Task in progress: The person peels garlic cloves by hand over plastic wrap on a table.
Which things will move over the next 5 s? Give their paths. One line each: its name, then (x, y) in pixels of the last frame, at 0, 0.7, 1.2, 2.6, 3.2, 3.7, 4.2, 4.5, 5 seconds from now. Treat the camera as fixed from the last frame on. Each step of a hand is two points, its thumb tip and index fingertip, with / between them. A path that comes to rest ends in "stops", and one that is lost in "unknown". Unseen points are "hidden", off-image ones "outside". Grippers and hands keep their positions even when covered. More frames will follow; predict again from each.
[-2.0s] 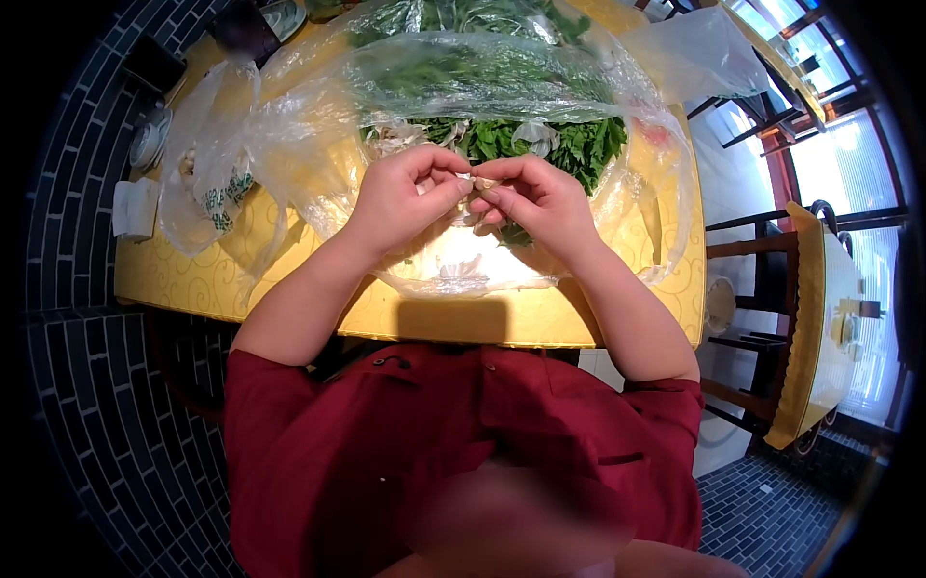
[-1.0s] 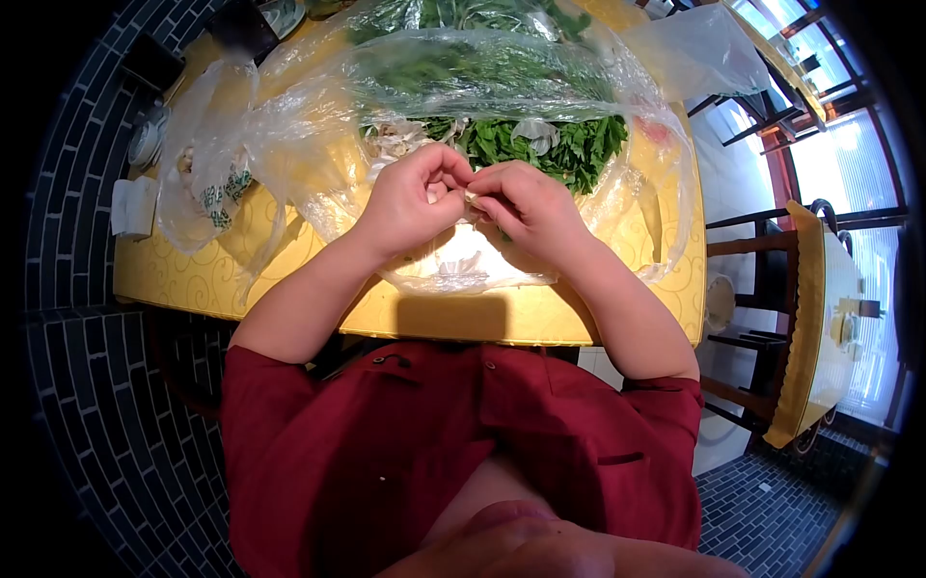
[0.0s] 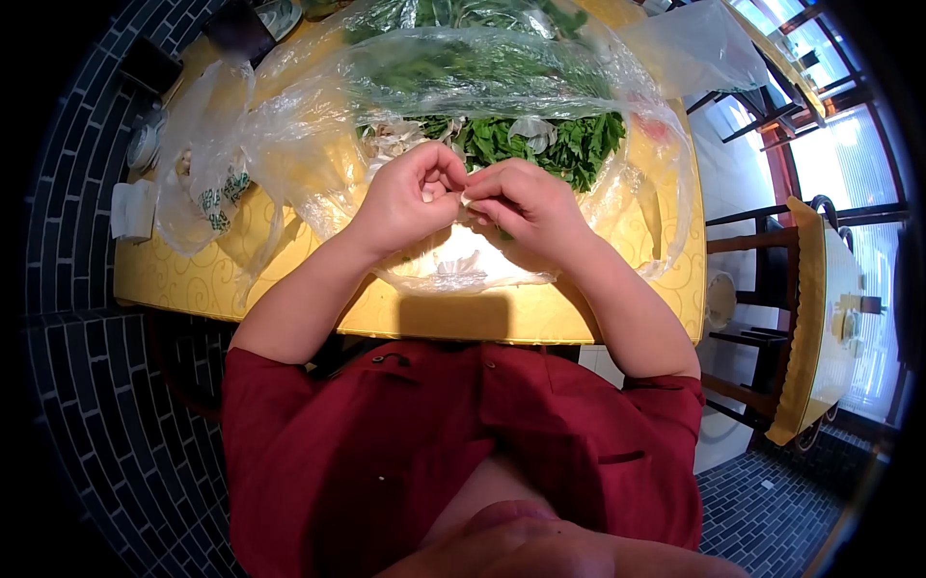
small pale garlic clove: (466, 199) (481, 186) (479, 195) (482, 204) (475, 211) (470, 213) (476, 192) (485, 184) (480, 184)
left hand: (457, 199)/(460, 180) (458, 188)/(464, 175) (453, 183)/(454, 171) (471, 201)/(478, 224) (466, 204)/(474, 222) (458, 217)/(476, 224) (464, 193)/(470, 199) (463, 193)/(458, 186) (452, 190)/(451, 183)
right hand: (477, 206)/(476, 193) (480, 197)/(482, 163) (479, 208)/(479, 180) (480, 207)/(481, 203) (480, 214)/(482, 203) (478, 214)/(480, 203) (488, 187)/(481, 181) (479, 196)/(476, 165) (478, 203)/(470, 169)

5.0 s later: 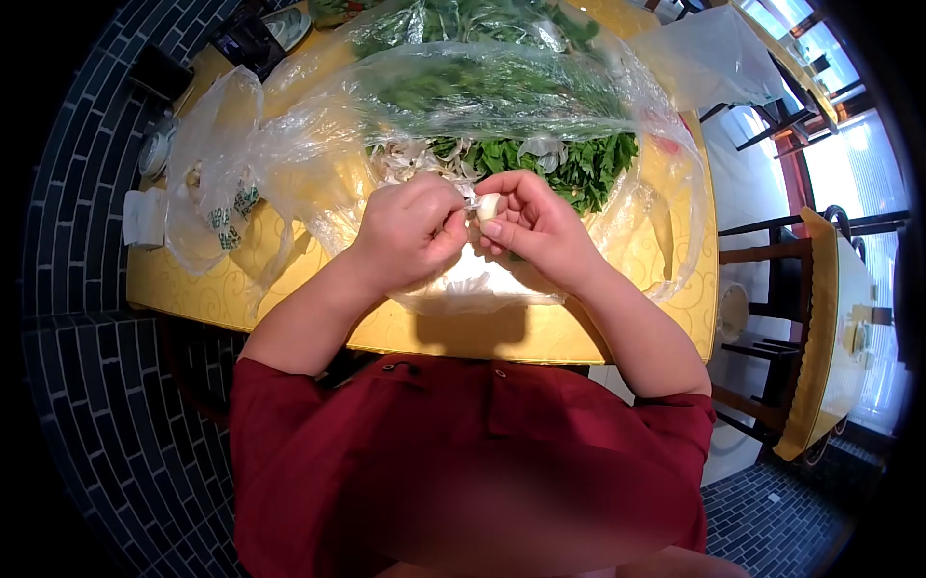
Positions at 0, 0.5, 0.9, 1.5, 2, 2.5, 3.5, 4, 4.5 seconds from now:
left hand: (459, 213)/(458, 206) (445, 194)/(442, 190) (425, 177)/(422, 173) (450, 194)/(455, 186) (474, 214)/(471, 198) (467, 216)/(472, 195) (458, 218)/(466, 201) (473, 212)/(474, 187) (471, 208)/(467, 193)
right hand: (486, 226)/(478, 191) (490, 222)/(478, 186) (497, 225)/(487, 186) (492, 219)/(495, 193) (490, 222)/(493, 203) (488, 224)/(491, 209) (485, 227)/(489, 211) (492, 215)/(499, 200) (492, 216)/(500, 200)

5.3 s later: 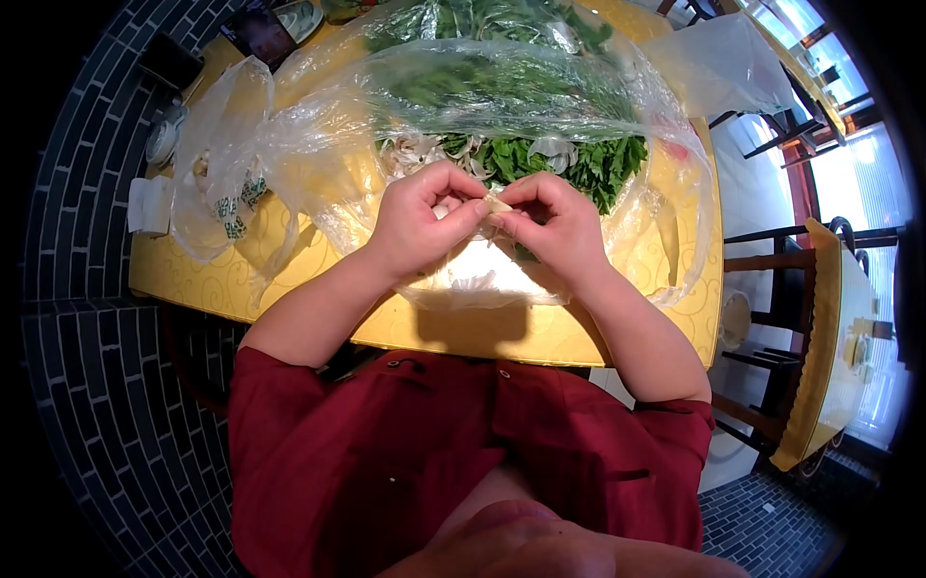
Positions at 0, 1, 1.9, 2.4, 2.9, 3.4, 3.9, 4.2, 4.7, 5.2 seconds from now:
small pale garlic clove: (496, 205) (498, 206) (496, 204) (507, 196) (502, 193) (502, 199) (498, 196) (499, 197) (502, 195) (549, 208)
plump garlic clove: (440, 211) (441, 211) (450, 214) hidden hidden hidden hidden hidden (427, 198) (466, 185)
left hand: (481, 208)/(475, 198) (478, 210)/(478, 194) (475, 200)/(475, 191) (451, 178)/(452, 167) (466, 193)/(474, 167) (478, 206)/(480, 193) (464, 198)/(466, 189) (448, 181)/(454, 169) (456, 189)/(467, 168) (466, 191)/(484, 150)
right hand: (497, 219)/(506, 205) (497, 218)/(507, 204) (494, 220)/(496, 188) (501, 215)/(502, 184) (505, 208)/(503, 179) (496, 214)/(506, 188) (497, 212)/(504, 192) (507, 208)/(500, 182) (518, 198)/(495, 173) (512, 200)/(506, 176)

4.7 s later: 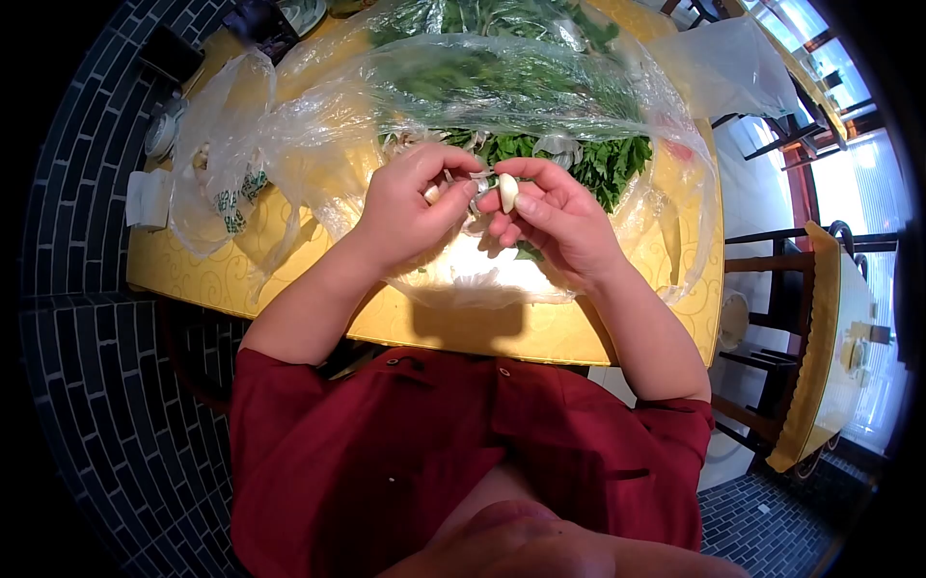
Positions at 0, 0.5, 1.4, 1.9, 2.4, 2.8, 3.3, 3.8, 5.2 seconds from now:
small pale garlic clove: (508, 192) (554, 206) hidden hidden hidden hidden hidden (544, 219) (534, 225)
plump garlic clove: (431, 194) (471, 181) (497, 207) (501, 212) (505, 206) (499, 212) (493, 219) (506, 210) (491, 213)
left hand: (460, 185)/(473, 164) (471, 187)/(490, 146) (481, 192)/(502, 176) (485, 202)/(491, 192) (483, 207)/(488, 203) (485, 214)/(486, 215) (484, 218)/(480, 221) (472, 214)/(469, 218) (473, 211)/(480, 198)
right hand: (524, 195)/(501, 169) (517, 197)/(512, 173) (502, 223)/(503, 198) (496, 237)/(490, 193) (499, 225)/(495, 186) (496, 229)/(493, 193) (494, 235)/(491, 199) (499, 225)/(495, 197) (489, 231)/(499, 210)

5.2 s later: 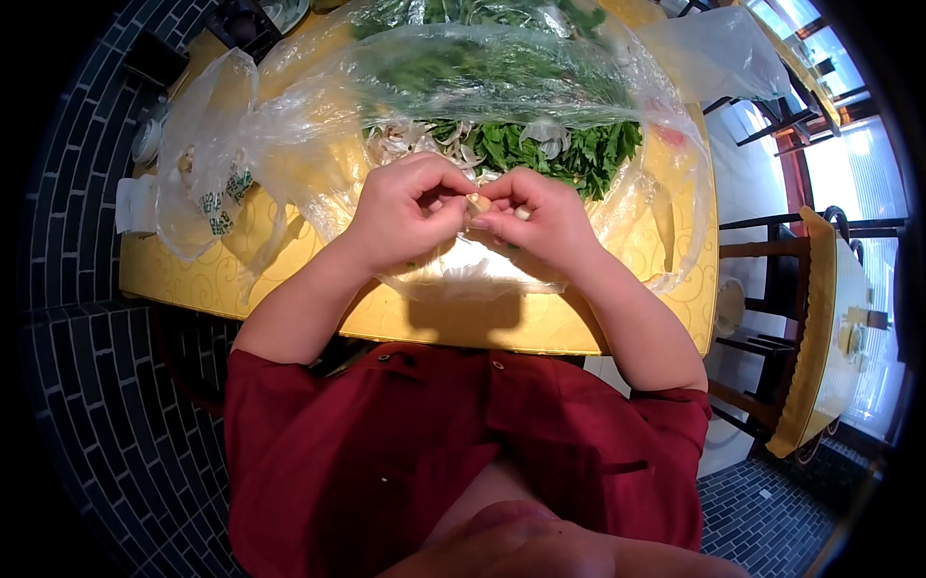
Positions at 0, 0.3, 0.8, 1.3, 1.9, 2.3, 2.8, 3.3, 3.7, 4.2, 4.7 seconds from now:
small pale garlic clove: (522, 214) (518, 215) hidden hidden hidden hidden (523, 208) (523, 223) (540, 205) (526, 213) (525, 214)
plump garlic clove: (477, 204) (476, 202) (479, 201) (477, 202) (475, 210) (482, 189) (481, 195) (478, 227) (497, 197) (483, 211) (482, 206)
left hand: (460, 202)/(466, 188) (462, 199)/(463, 188) (460, 195)/(461, 184) (459, 199)/(459, 189) (454, 201)/(458, 199) (455, 162)/(461, 162) (460, 182)/(465, 184) (439, 168)/(442, 159) (458, 178)/(467, 147) (475, 218)/(486, 202) (463, 207)/(485, 195)
right hand: (476, 222)/(487, 200) (475, 220)/(489, 200) (480, 216)/(490, 198) (482, 216)/(487, 198) (491, 218)/(481, 199) (502, 204)/(485, 176) (480, 219)/(488, 180) (485, 237)/(469, 211) (501, 210)/(489, 183) (483, 228)/(479, 205) (479, 225)/(484, 200)

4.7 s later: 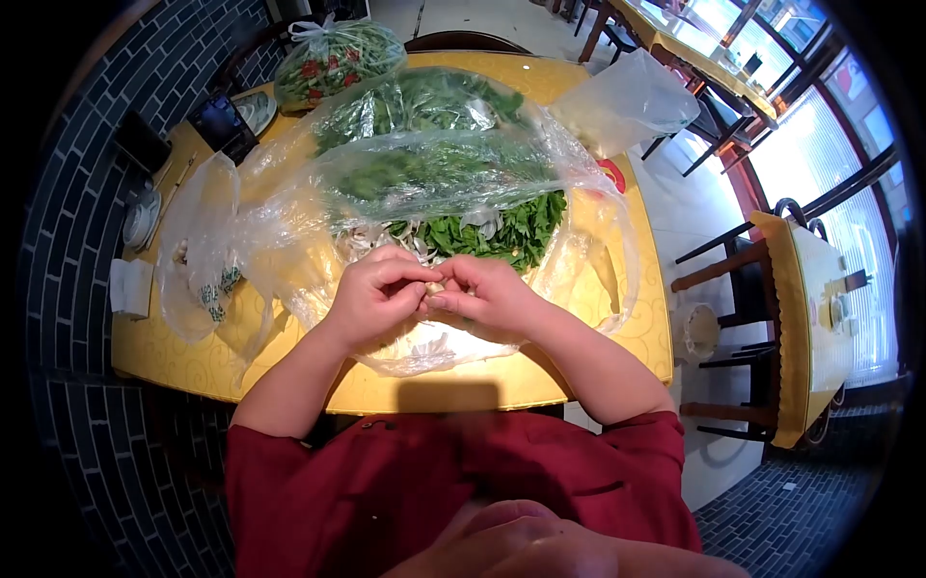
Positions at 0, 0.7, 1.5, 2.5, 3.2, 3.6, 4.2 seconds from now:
left hand: (419, 290)/(435, 278) (415, 289)/(426, 273) (389, 254)/(391, 251) (415, 289)/(415, 275) stops
right hand: (434, 303)/(436, 282) (433, 303)/(441, 278) (445, 281)/(431, 258) (438, 291)/(425, 273) (440, 286)/(434, 269) (443, 289)/(434, 272) (440, 292)/(430, 277)

